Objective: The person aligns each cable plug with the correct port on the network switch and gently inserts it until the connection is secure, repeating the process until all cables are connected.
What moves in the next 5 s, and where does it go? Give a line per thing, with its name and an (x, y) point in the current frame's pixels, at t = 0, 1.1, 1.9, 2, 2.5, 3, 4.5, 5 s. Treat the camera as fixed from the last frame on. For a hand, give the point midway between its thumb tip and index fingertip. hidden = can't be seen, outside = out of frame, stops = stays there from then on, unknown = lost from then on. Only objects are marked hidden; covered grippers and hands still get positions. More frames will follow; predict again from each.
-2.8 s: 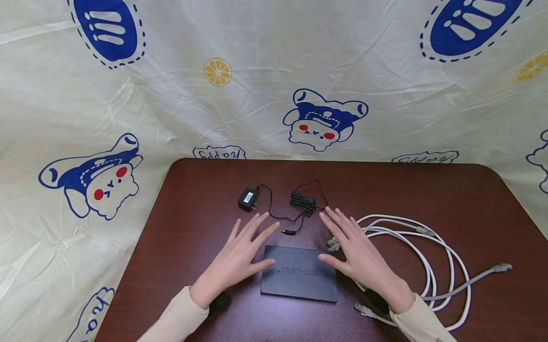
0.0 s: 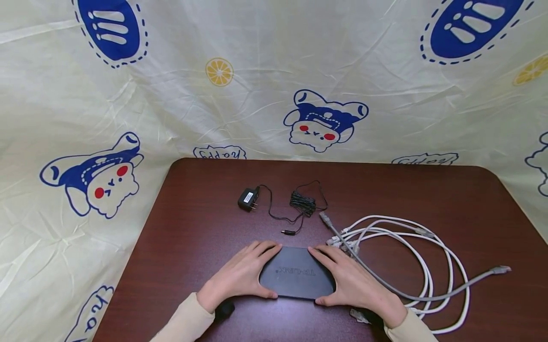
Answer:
dark gray network switch: (297, 273) (298, 249) (299, 241) (299, 241) (296, 240) (292, 246) (296, 235) (292, 234)
left hand: (289, 267) (286, 243) (287, 234) (287, 234) (281, 230) (277, 227) (284, 221) (282, 219)
right hand: (321, 271) (325, 253) (325, 245) (325, 244) (323, 246) (329, 243) (332, 244) (328, 247)

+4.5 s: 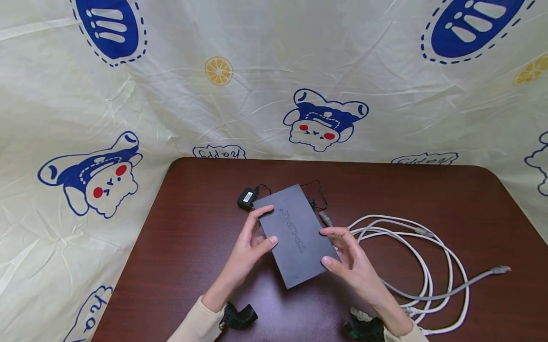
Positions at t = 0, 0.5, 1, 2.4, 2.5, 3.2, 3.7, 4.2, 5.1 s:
dark gray network switch: (295, 235) (292, 234) (286, 235) (276, 237) (274, 237) (263, 239) (258, 241) (256, 246) (255, 249)
left hand: (284, 221) (282, 219) (279, 215) (279, 216) (278, 216) (267, 219) (263, 221) (262, 226) (261, 228)
right hand: (332, 244) (327, 247) (320, 250) (308, 253) (308, 251) (314, 238) (315, 232) (314, 231) (307, 229)

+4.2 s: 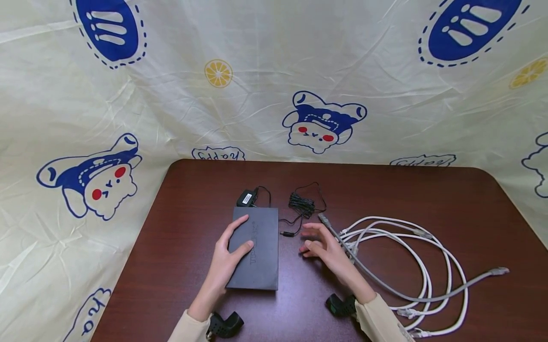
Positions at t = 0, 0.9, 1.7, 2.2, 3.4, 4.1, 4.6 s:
dark gray network switch: (255, 248) (255, 251) (257, 252) (259, 254) (265, 258) stops
left hand: (261, 227) (260, 230) (263, 231) (265, 233) (271, 235) (272, 235) (275, 237)

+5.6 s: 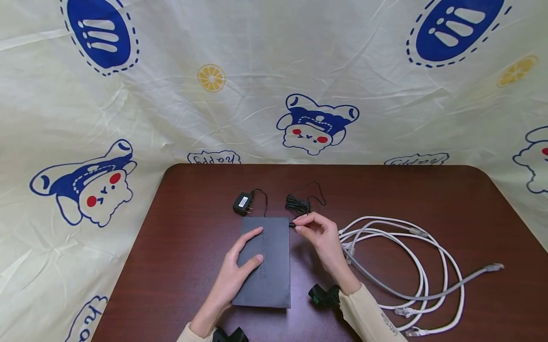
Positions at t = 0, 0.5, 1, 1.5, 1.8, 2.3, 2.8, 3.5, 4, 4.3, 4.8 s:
gray ethernet cable: (401, 295) (401, 295) (401, 295) (401, 295) (401, 295) (401, 295) (401, 295) (408, 299) (411, 302) (412, 303) (414, 305)
right hand: (305, 225) (305, 225) (311, 223) (330, 222) (342, 224) (346, 229) (345, 230) (346, 234) (344, 231) (342, 228) (340, 224)

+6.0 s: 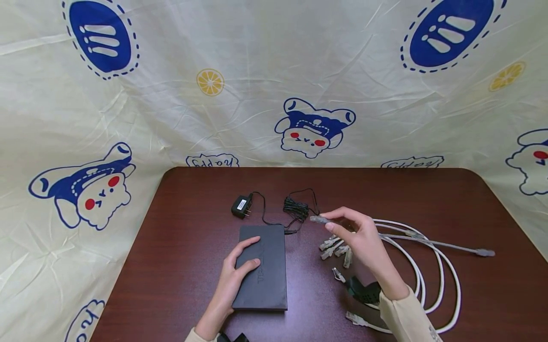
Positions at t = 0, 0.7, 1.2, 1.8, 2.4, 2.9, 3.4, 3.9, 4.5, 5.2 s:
dark gray network switch: (261, 267) (262, 263) (264, 260) (265, 257) (263, 253) (260, 251) (260, 250) (256, 248) stops
gray ethernet cable: (401, 237) (400, 227) (398, 229) (395, 218) (393, 218) (391, 229) (393, 234) (392, 242) stops
left hand: (270, 246) (270, 242) (271, 240) (273, 237) (270, 233) (267, 231) stops
right hand: (332, 220) (322, 217) (318, 220) (314, 221) (309, 220) (304, 218) (302, 218) (308, 217) stops

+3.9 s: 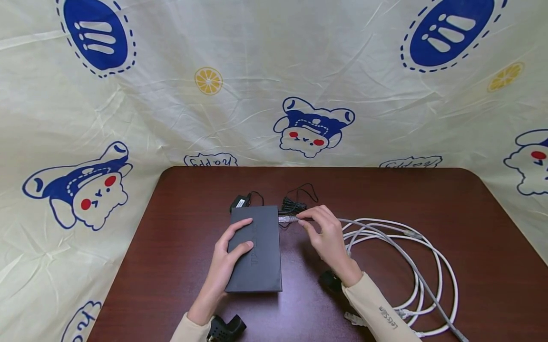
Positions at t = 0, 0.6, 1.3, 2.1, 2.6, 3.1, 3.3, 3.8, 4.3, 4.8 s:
right hand: (307, 217) (307, 216) (308, 216) (328, 219) (346, 227) (360, 234) (361, 237) (361, 243) (359, 248) (354, 250)

